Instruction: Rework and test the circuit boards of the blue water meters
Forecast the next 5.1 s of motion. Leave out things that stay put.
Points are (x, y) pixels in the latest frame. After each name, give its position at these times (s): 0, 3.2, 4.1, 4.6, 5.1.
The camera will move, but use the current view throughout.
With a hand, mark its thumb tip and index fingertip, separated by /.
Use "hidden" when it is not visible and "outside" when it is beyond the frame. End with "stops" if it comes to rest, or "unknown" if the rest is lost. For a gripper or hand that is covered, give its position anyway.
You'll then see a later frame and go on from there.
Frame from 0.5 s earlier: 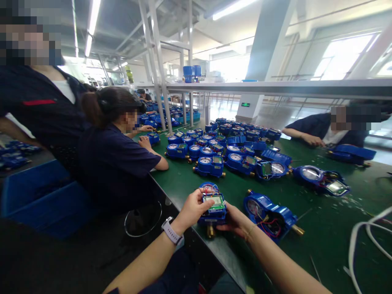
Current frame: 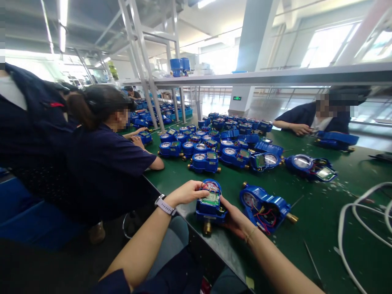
left hand: (211, 194)/(211, 194) (155, 189)/(165, 181) (236, 219)/(238, 207) (240, 227)/(241, 218) (239, 223)/(242, 221)
right hand: (218, 195)/(211, 202) (239, 249)/(229, 237) (251, 274)/(267, 251) (244, 273)/(247, 256) (244, 283)/(239, 272)

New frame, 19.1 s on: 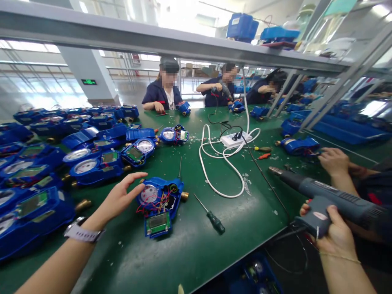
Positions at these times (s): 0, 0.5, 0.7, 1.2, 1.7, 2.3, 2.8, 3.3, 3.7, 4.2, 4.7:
open blue water meter with loose wires: (160, 196) (158, 198) (154, 203) (151, 206) (151, 206) (151, 206) (151, 206) (151, 206) (149, 211) (147, 219) (147, 218)
LCD circuit board in blue holder: (158, 225) (158, 225) (158, 225) (158, 225) (158, 225) (165, 228) (159, 235) (153, 237) (149, 256) (142, 271) (142, 269)
gray heat gun: (326, 200) (278, 176) (251, 177) stops
screwdriver with dark green handle: (211, 216) (211, 216) (211, 216) (216, 215) (213, 224) (180, 230) (174, 234) (179, 253) (183, 267) (186, 293) outside
left hand: (146, 186)/(147, 175) (157, 186)/(163, 180) (150, 191)/(154, 187) (128, 242)/(130, 235) (143, 230)/(143, 232) (148, 238)/(156, 226) (144, 222)/(162, 218) (142, 244)/(162, 231) (136, 271)/(167, 234) outside/(159, 243) outside/(159, 243)
right hand: (326, 204)/(312, 202) (281, 189)/(286, 186) (225, 218)/(226, 203) (218, 222)/(214, 211) (210, 230)/(211, 222) (165, 247)/(178, 227) (157, 253)/(172, 233) (183, 258)/(179, 253) (187, 272)/(180, 266) outside/(182, 293) outside

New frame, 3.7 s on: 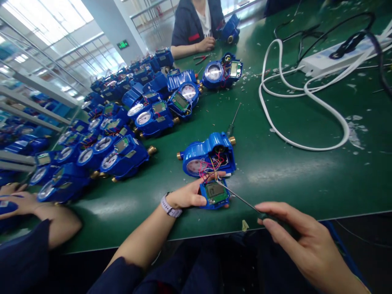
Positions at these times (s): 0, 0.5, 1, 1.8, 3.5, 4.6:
open blue water meter with loose wires: (207, 156) (207, 163) (206, 162) (207, 162) (208, 165) (208, 165)
LCD circuit board in blue holder: (215, 194) (210, 203) (209, 202) (210, 202) (211, 200) (212, 197)
screwdriver with dark green handle: (257, 212) (260, 232) (251, 233) (237, 229) (229, 218) (224, 224)
left hand: (209, 203)/(229, 179) (209, 228)/(223, 185) (207, 225)/(222, 185) (208, 233)/(225, 189) (216, 213)/(225, 200) (213, 208)/(227, 194)
right hand: (265, 218)/(255, 210) (268, 241)/(258, 231) (263, 244)/(251, 234) (264, 243)/(239, 233) (257, 226)/(228, 215) (248, 232)/(226, 226)

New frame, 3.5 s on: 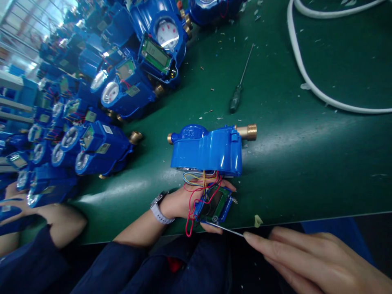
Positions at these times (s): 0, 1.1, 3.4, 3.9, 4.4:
right hand: (285, 247)/(241, 235) (269, 247)/(237, 236) unknown

